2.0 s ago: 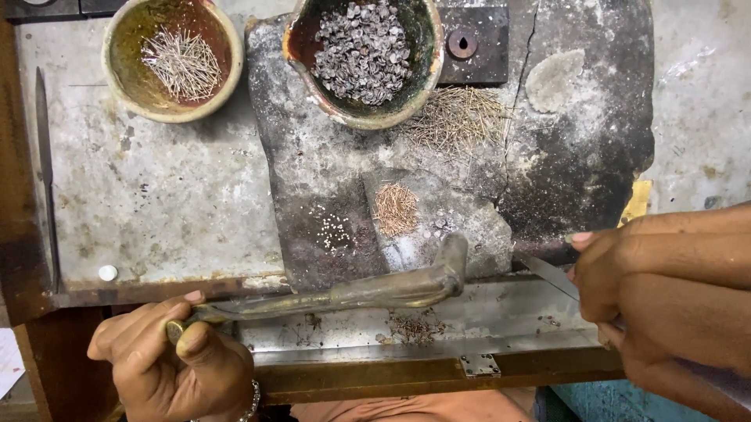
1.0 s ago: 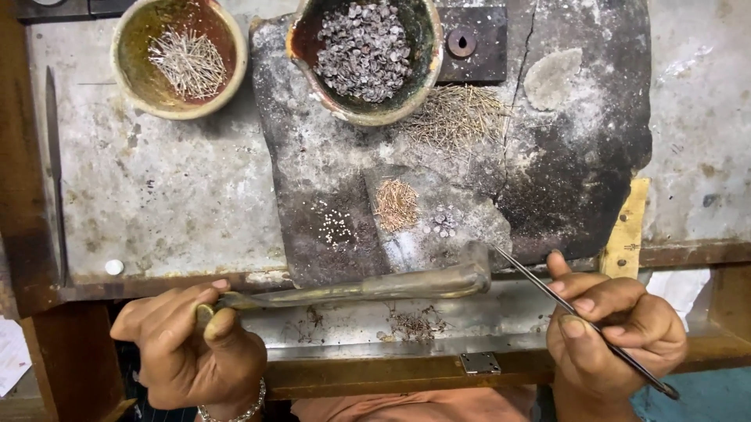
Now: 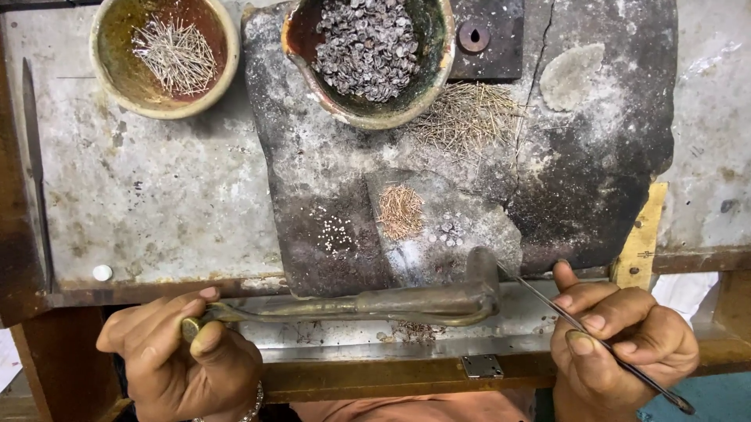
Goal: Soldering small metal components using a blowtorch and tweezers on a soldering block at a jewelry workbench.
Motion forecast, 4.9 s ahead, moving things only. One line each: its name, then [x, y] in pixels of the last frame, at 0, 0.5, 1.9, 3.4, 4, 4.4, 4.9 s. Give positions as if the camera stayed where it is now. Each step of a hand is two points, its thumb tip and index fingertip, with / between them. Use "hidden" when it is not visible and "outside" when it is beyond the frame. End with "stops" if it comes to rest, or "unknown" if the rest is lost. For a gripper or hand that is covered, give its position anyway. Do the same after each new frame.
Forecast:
brass blowtorch: [358, 306] [364, 308] [366, 306] [330, 302] [322, 311] [313, 306] [316, 300]
steel tweezers: [595, 340] [592, 339] [592, 338] [587, 340] [606, 343] [651, 247] [641, 192]
left hand: [208, 333]/[195, 314] [216, 326]/[203, 307] [221, 319]/[211, 303] [171, 325]/[167, 308] [163, 326]/[162, 314] [152, 335]/[150, 322] [164, 332]/[158, 318]
right hand: [580, 337]/[621, 355] [579, 337]/[619, 356] [579, 338]/[619, 354] [578, 343]/[618, 359] [597, 349]/[644, 359] [636, 246]/[690, 240] [612, 181]/[682, 171]

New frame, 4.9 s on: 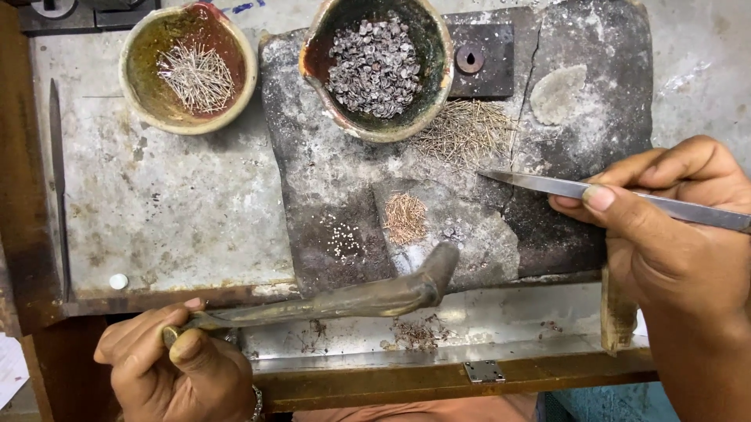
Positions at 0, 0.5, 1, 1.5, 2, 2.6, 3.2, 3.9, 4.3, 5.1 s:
brass blowtorch: [323, 305] [355, 303] [363, 309] [363, 320] [366, 322] [365, 326] [366, 320] [368, 319] [369, 318] [336, 316]
steel tweezers: [620, 199] [622, 286] [619, 301] [613, 302] stops
left hand: [182, 333]/[174, 322] [219, 321]/[209, 308] [232, 323]/[220, 307] [223, 328]/[212, 311] [228, 332]/[211, 315] [218, 329]/[210, 316] [225, 330]/[214, 313] [227, 325]/[216, 310] [226, 325]/[216, 310] [192, 321]/[186, 309]
right hand: [594, 190]/[654, 180] [613, 285]/[664, 286] [609, 297]/[656, 302] [600, 299]/[646, 304] stops

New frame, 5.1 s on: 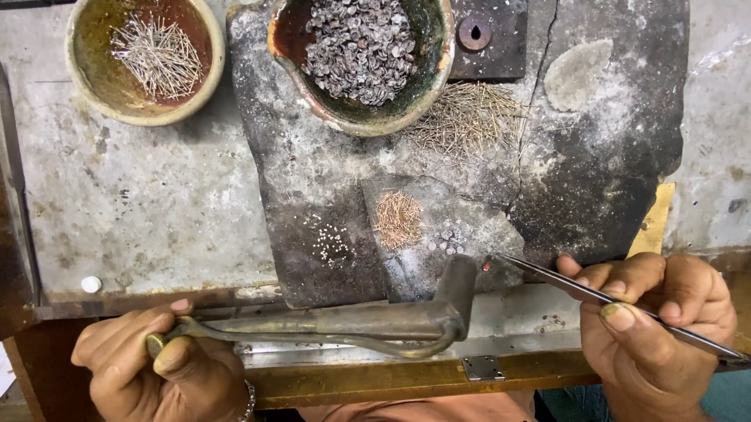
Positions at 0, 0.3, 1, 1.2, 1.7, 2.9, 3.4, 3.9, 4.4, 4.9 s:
brass blowtorch: [324, 324] [290, 318] [264, 295] [265, 295] [272, 299] [292, 300] [336, 321] [340, 331] stops
steel tweezers: [622, 307] [623, 306] [611, 416] [659, 286] [635, 223] [637, 254] [604, 329] [605, 320] stops
left hand: [162, 339]/[158, 321] [128, 355]/[124, 338] [101, 383]/[110, 359] [99, 381]/[112, 356] [111, 370]/[117, 351] [133, 362]/[136, 339] [188, 351]/[182, 328] [185, 348]/[179, 330] [174, 355]/[168, 334] [181, 355]/[171, 334]
right hand: [615, 305]/[666, 314] [615, 304]/[664, 311] [575, 412]/[626, 415] [664, 300]/[725, 303] [597, 209]/[667, 211] [623, 244]/[684, 254] [593, 321]/[639, 338] [592, 315]/[637, 326] [588, 321]/[632, 329] [587, 323]/[632, 331]

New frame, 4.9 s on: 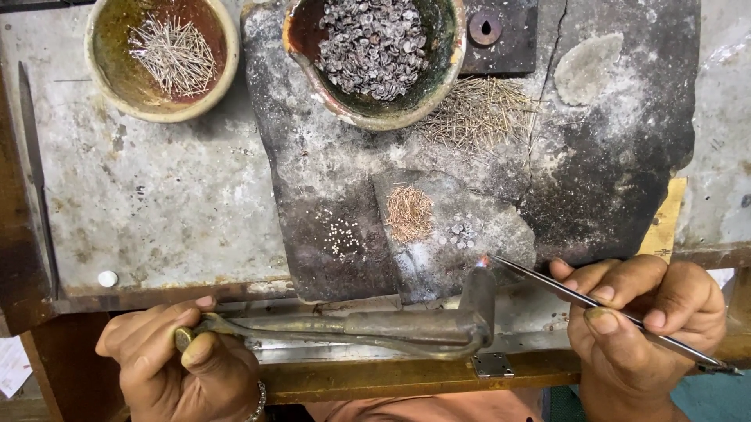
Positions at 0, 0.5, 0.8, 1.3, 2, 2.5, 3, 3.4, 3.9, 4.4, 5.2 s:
brass blowtorch: [350, 327] [350, 330] [339, 327] [295, 315] [286, 295] [293, 295] [292, 295] [288, 290] [289, 291] [290, 293] [305, 300]
steel tweezers: [615, 314] [615, 314] [614, 313] [617, 313] [619, 391] [702, 171] [689, 169] [695, 180] [655, 235] stops
left hand: [199, 342]/[188, 323] [192, 341]/[186, 326] [180, 339]/[176, 321] [139, 344]/[138, 330] [132, 355]/[138, 341] [135, 357]/[141, 339] [135, 356]/[139, 340] [132, 355]/[140, 340] [133, 355]/[141, 342] [135, 359]/[140, 343] [152, 356]/[152, 334]
right hand: [600, 315]/[647, 323] [601, 314]/[649, 323] [600, 313]/[646, 322] [605, 315]/[653, 321] [584, 390]/[628, 386] [697, 161]/[749, 158] [673, 154]/[734, 149] [680, 169]/[746, 163] [628, 228]/[697, 219] [635, 226]/[694, 214] [631, 234]/[710, 225]

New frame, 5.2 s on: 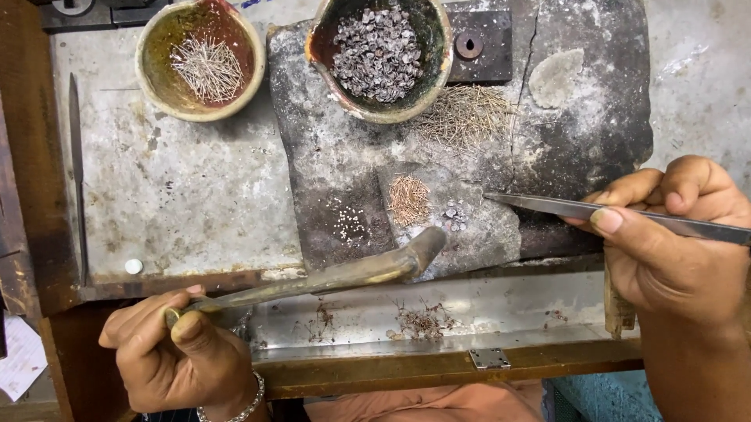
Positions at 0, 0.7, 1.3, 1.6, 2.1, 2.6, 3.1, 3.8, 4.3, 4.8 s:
brass blowtorch: [317, 280] [339, 289] [340, 291] [340, 292] [329, 299] [338, 301] [335, 306] [337, 303] [324, 296] [324, 298]
steel tweezers: [622, 217] [593, 280] [587, 282] [587, 281] [585, 278] [584, 277] [583, 276] [583, 276] [584, 276] [595, 291]
left hand: [184, 319]/[179, 308] [206, 313]/[201, 301] [208, 308]/[201, 298] [209, 307]/[201, 299] [193, 314]/[187, 305] [200, 316]/[193, 305] [194, 317]/[188, 305] [199, 315]/[194, 304] [187, 316]/[179, 304] [188, 315]/[181, 305]
right hand: [605, 217]/[670, 205] [575, 278]/[626, 282] [574, 276]/[619, 277] [574, 278]/[617, 280] [576, 274]/[618, 279] [574, 274]/[615, 276] [574, 278]/[616, 276] [572, 276]/[616, 276] [574, 275]/[619, 277] [585, 285]/[630, 284]

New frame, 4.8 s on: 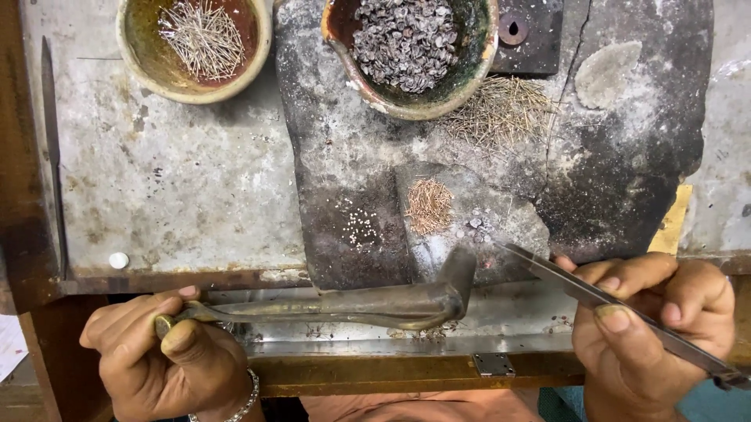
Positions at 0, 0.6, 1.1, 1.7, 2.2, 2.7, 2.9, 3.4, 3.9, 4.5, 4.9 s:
brass blowtorch: [329, 306] [322, 310] [324, 309] [336, 316] [356, 319] [362, 322] [359, 319] [360, 320] [325, 319] [354, 324] [336, 322]
left hand: [178, 328]/[171, 310] [169, 331]/[163, 315] [170, 330]/[164, 315] [191, 330]/[183, 306] [211, 328]/[199, 309] [215, 327]/[207, 309] [214, 326]/[204, 307] [215, 327]/[205, 308] [177, 327]/[171, 310] [209, 332]/[199, 308] [186, 330]/[175, 312]
right hand: [614, 307]/[665, 311] [611, 321]/[678, 325] [626, 303]/[672, 303] [621, 301]/[669, 304] [621, 302]/[674, 307] [621, 304]/[674, 307] [619, 303]/[675, 307] [621, 301]/[677, 305] [618, 313]/[675, 311] stops

